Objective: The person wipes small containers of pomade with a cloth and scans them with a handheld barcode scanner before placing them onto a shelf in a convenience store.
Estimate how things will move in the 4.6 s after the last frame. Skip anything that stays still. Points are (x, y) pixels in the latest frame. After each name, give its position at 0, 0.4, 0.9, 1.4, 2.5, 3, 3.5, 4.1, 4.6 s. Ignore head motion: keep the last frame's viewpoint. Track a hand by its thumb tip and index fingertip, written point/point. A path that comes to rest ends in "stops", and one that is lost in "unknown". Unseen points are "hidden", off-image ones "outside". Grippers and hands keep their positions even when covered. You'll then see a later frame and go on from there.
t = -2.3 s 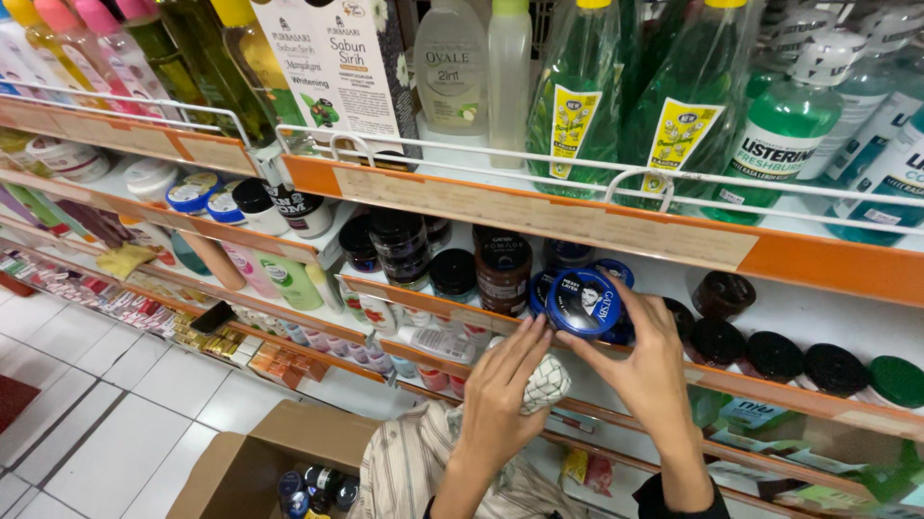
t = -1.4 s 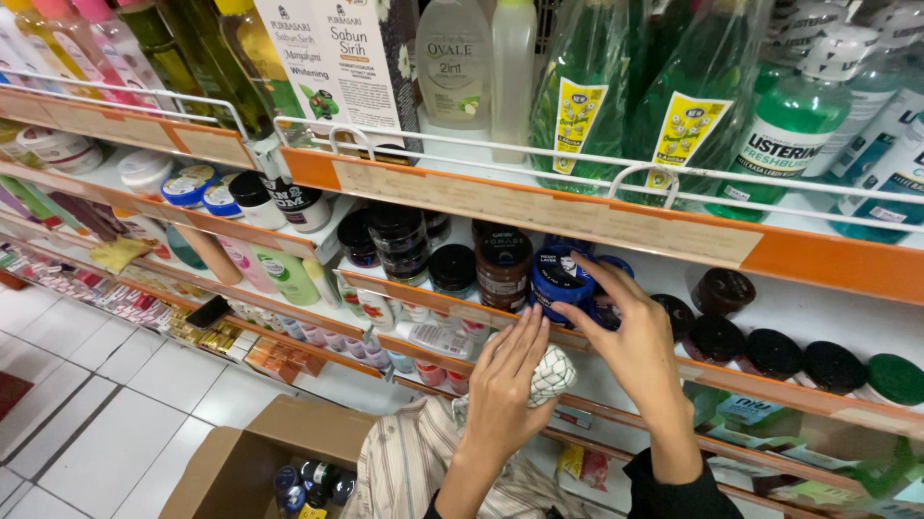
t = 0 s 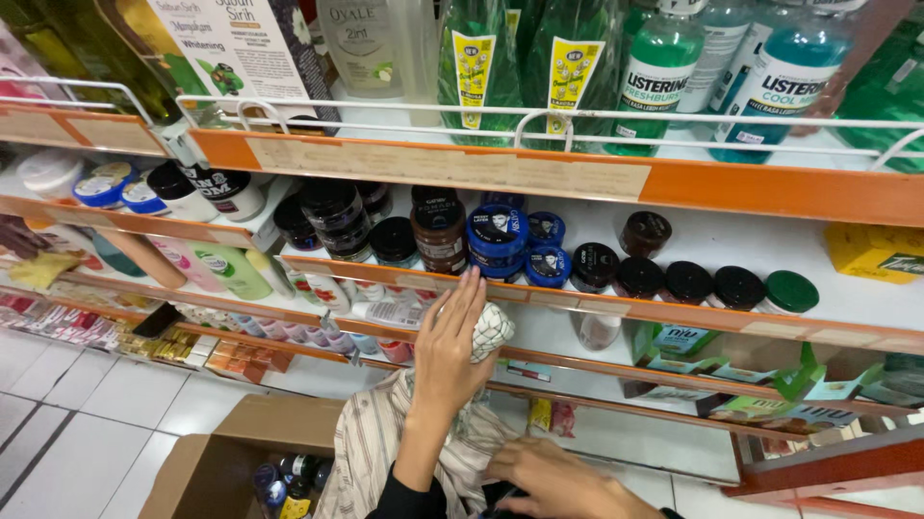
green and white checked cloth: (488, 330) (487, 330) (485, 330) (488, 335) (278, 430) outside outside (178, 442) (211, 433)
black handheld barcode scanner: hidden hidden (544, 396) (537, 339) (513, 383) hidden hidden hidden hidden
left hand: (494, 344)/(480, 278) (493, 345)/(481, 281) (491, 341)/(482, 280) (491, 347)/(482, 283) (292, 428)/(209, 389) outside (177, 506)/outside (130, 495)/(48, 507) (134, 475)/(96, 481)
right hand: (511, 507)/(492, 477) outside/(503, 501) (563, 433)/(575, 404) (544, 363)/(560, 353) (290, 456)/(294, 359) outside/(117, 481) outside/(120, 470) (187, 453)/(161, 438) (204, 447)/(194, 434)

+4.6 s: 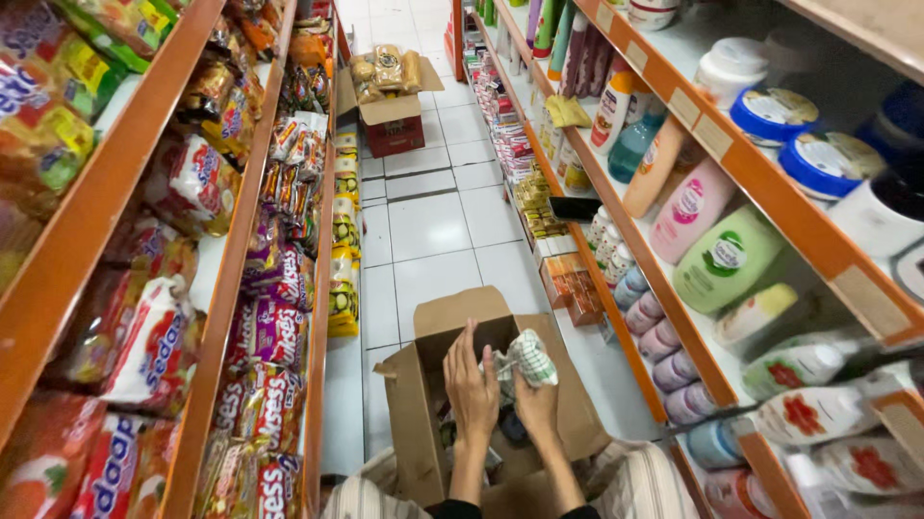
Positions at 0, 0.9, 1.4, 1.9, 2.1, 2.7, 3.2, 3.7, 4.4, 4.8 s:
green and white checked cloth: (528, 359) (497, 336) (490, 333) (487, 328) (491, 330) (498, 362) (551, 449) outside outside outside
navy pomade jar with silver-rimmed lid: hidden hidden hidden hidden hidden (477, 367) (492, 433) outside outside outside
left hand: (487, 348)/(469, 322) (477, 337)/(475, 335) (491, 363)/(486, 372) (495, 363)/(488, 366) (494, 361)/(488, 362) (485, 355)/(473, 349) (470, 431)/(486, 399) outside/(512, 479) (482, 515)/(523, 446) outside/(562, 498)
right hand: (516, 362)/(520, 344) (494, 340)/(497, 324) (482, 327)/(482, 325) (471, 321)/(476, 322) (476, 322)/(483, 321) (489, 364)/(499, 360) (514, 435)/(515, 400) outside outside outside

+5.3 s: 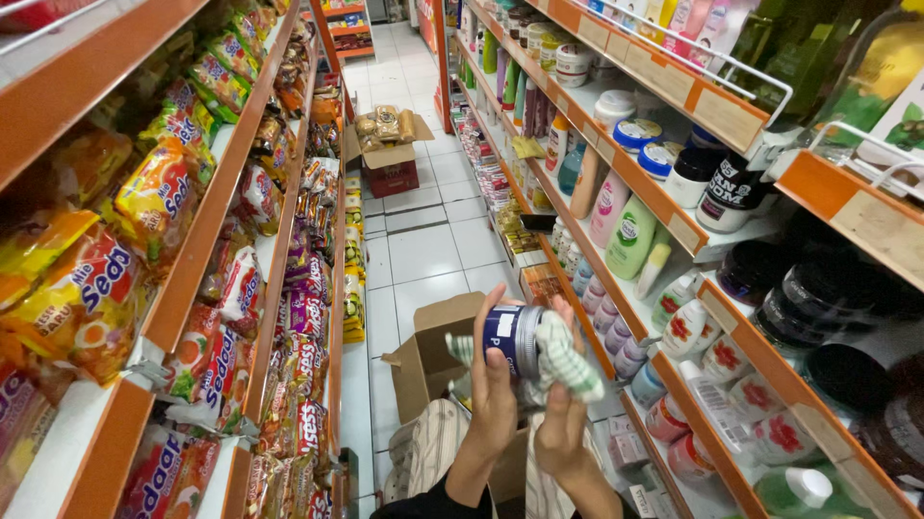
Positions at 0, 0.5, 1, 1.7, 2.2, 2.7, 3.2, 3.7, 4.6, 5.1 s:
green and white checked cloth: (564, 360) (562, 342) (564, 339) (608, 380) (575, 374) (594, 375) (603, 345) (593, 360) (562, 362) (550, 371)
navy pomade jar with silver-rimmed lid: (513, 340) (518, 330) (523, 322) (558, 376) (535, 347) (564, 371) (550, 344) (526, 345) (516, 341) (515, 339)
left hand: (489, 347)/(499, 289) (493, 337)/(504, 285) (508, 334)/(497, 274) (578, 418)/(527, 325) (557, 381)/(525, 319) (587, 413)/(536, 334) (576, 382)/(523, 312) (560, 372)/(512, 327) (482, 339)/(535, 322) (479, 337)/(535, 325)
right hand: (561, 375)/(564, 313) (563, 366)/(575, 298) (552, 365)/(584, 303) (590, 398)/(604, 330) (559, 372)/(574, 325) (594, 295)/(531, 295) (569, 379)/(560, 308) (590, 372)/(570, 326) (550, 366)/(554, 348) (545, 371)/(545, 351)

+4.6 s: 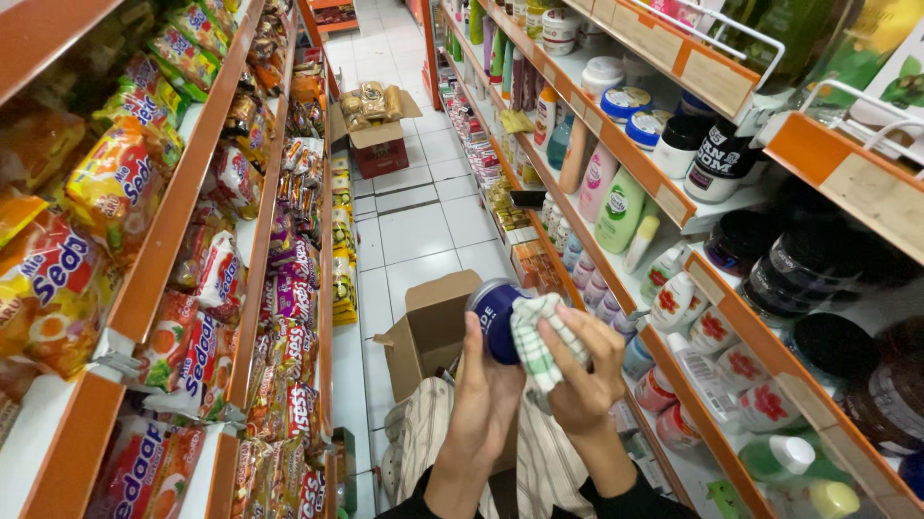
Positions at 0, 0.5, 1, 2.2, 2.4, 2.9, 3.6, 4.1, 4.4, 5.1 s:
green and white checked cloth: (546, 340) (534, 350) (575, 342) (596, 373) (599, 383) (579, 391) (544, 370) (507, 301) (511, 300) (573, 297)
navy pomade jar with silver-rimmed lid: (500, 320) (498, 318) (516, 330) (554, 360) (533, 355) (540, 337) (594, 303) (574, 316) (571, 324) (605, 337)
left hand: (464, 319)/(518, 301) (461, 317)/(518, 303) (557, 374)/(516, 298) (573, 400)/(536, 324) (531, 376)/(541, 321) (498, 326)/(555, 320) (515, 333)/(556, 330) (581, 359)/(537, 290) (578, 369)/(540, 296) (591, 346)/(594, 318)
right hand: (534, 344)/(537, 327) (529, 350)/(528, 330) (561, 337)/(563, 309) (601, 319)/(578, 310) (639, 314)/(595, 319) (579, 321)/(569, 285) (612, 309)/(593, 291) (603, 318)/(549, 314) (610, 325)/(562, 304) (605, 353)/(630, 315)

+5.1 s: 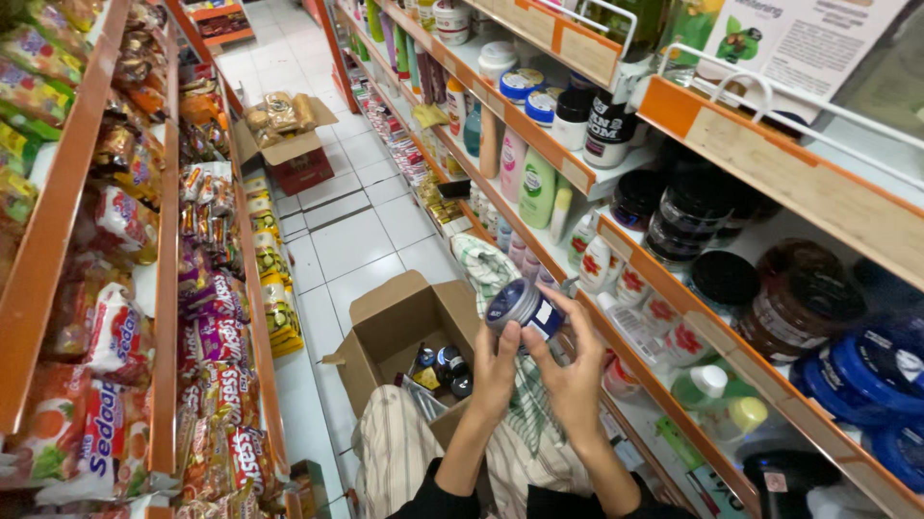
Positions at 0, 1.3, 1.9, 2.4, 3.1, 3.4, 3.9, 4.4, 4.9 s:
green and white checked cloth: (491, 281) (694, 445) (693, 449) (694, 450) (675, 453) (626, 394) (458, 298) (328, 385) (315, 402)
black handheld barcode scanner: (787, 483) (787, 483) (787, 483) (794, 486) outside (766, 476) (642, 311) (481, 329) (441, 367)
navy pomade jar with silver-rimmed lid: (524, 313) (703, 481) (712, 496) (713, 500) (697, 512) (655, 472) (487, 339) (333, 329) (329, 343)
left hand: (514, 324)/(516, 296) (689, 476)/(701, 457) (703, 496)/(704, 469) (705, 501)/(709, 475) (687, 513)/(690, 480) (644, 492)/(647, 427) (478, 350)/(485, 309) (317, 322)/(340, 308) (321, 336)/(336, 325)
right hand: (523, 328)/(541, 287) outside/(831, 513) outside outside outside outside (587, 366)/(588, 354) (490, 375)/(477, 338) (463, 393)/(442, 351)

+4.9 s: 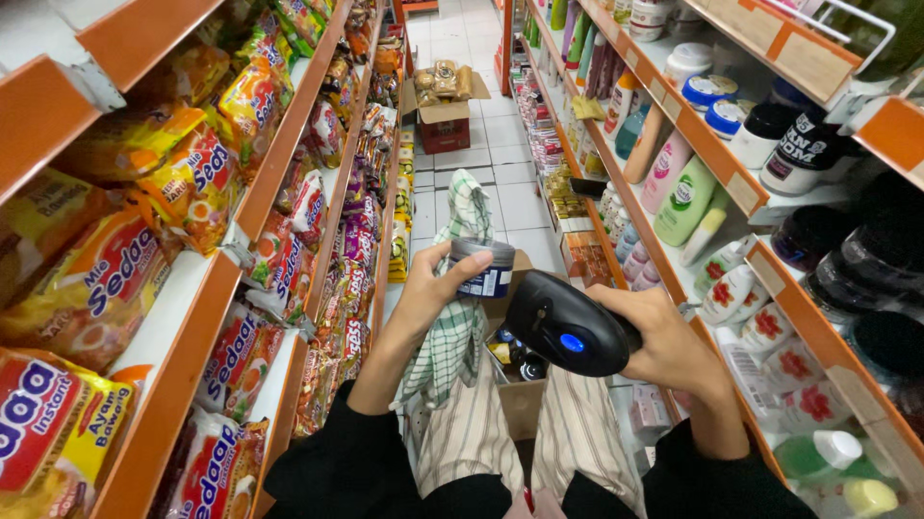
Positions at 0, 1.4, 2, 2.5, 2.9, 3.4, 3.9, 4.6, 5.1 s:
green and white checked cloth: (455, 310) (530, 240) (851, 400) outside outside outside outside (850, 491) (868, 465)
black handheld barcode scanner: (566, 324) (747, 354) outside outside outside outside outside outside outside
navy pomade jar with silver-rimmed lid: (481, 268) (577, 298) (859, 509) outside outside outside outside outside outside
left hand: (481, 259)/(488, 258) (603, 339)/(570, 269) outside/(851, 463) outside outside outside outside outside outside
right hand: (586, 349)/(581, 307) (675, 356)/(675, 337) outside outside outside outside outside outside outside

